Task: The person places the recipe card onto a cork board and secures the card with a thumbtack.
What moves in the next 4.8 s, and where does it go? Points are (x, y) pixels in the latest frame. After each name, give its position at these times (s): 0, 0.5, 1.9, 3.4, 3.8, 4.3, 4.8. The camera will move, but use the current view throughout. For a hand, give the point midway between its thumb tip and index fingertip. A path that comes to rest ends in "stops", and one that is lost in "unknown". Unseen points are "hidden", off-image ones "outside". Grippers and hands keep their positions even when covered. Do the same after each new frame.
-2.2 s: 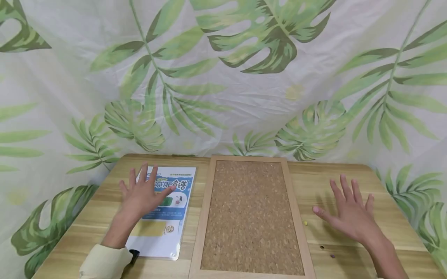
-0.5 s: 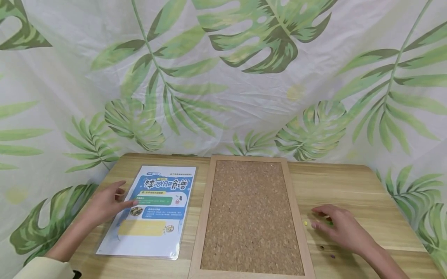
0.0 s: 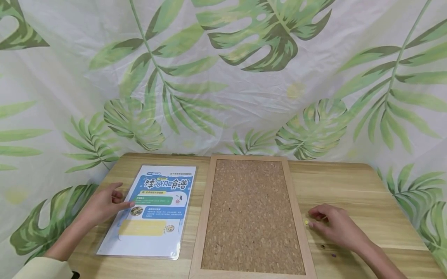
laminated recipe card: (154, 208) (154, 208) (150, 205) (148, 206) (175, 198) (197, 198) (214, 199)
yellow thumbtack: (307, 222) (306, 222) (310, 219) (306, 212) (299, 208) (294, 202) (290, 197)
left hand: (121, 192) (121, 194) (118, 195) (112, 190) (138, 186) (160, 186) (176, 187)
right hand: (298, 219) (294, 222) (299, 219) (295, 212) (288, 207) (285, 202) (281, 196)

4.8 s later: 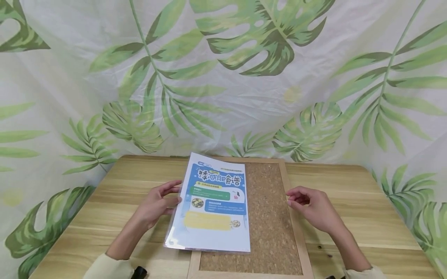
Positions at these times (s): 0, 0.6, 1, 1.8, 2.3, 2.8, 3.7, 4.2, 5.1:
laminated recipe card: (212, 201) (231, 202) (240, 202) (247, 204) (247, 207) stops
yellow thumbtack: (287, 198) (275, 193) (268, 191) (251, 189) (249, 184) (241, 176) (230, 174) (225, 172) (225, 170)
left hand: (175, 189) (194, 189) (202, 191) (208, 194) stops
right hand: (278, 197) (267, 193) (260, 192) (244, 191) (240, 186) (233, 177) (223, 174) (218, 172) (218, 170)

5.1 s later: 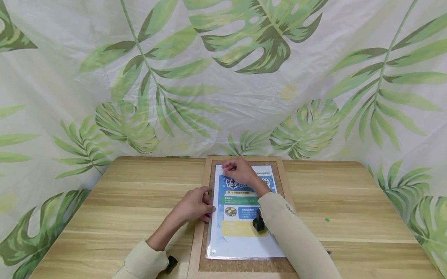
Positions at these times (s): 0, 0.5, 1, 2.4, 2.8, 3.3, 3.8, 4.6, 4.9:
right hand: (215, 170) (213, 169) (211, 165) (210, 163) (210, 163) (210, 163) (210, 162) (217, 165) (222, 167)

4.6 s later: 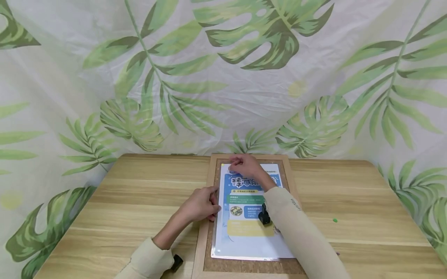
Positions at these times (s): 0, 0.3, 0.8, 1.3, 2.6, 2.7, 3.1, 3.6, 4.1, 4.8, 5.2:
right hand: (221, 163) (227, 166) (236, 173) (245, 182) (285, 193) (289, 194) (305, 204) (319, 213) (322, 219) (322, 219) (318, 216)

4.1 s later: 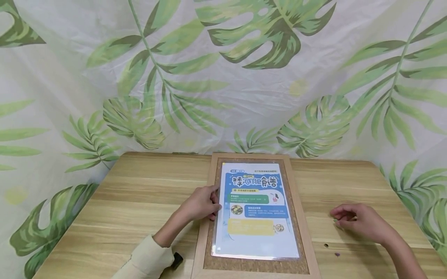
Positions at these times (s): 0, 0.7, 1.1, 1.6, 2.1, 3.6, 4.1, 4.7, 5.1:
green thumbtack: (335, 219) (335, 219) (329, 216) (316, 200) (305, 190) (279, 173) (280, 169) (278, 164) (277, 163)
right hand: (323, 219) (323, 219) (318, 216) (306, 201) (294, 191) (270, 173) (270, 167) (268, 163) (268, 161)

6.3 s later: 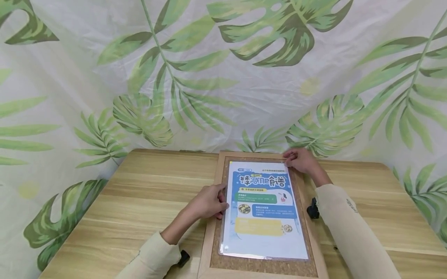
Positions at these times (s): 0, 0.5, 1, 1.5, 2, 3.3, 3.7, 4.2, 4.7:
right hand: (275, 160) (276, 160) (284, 166) (295, 176) (302, 194) (320, 231) (322, 238) (322, 245) (321, 243)

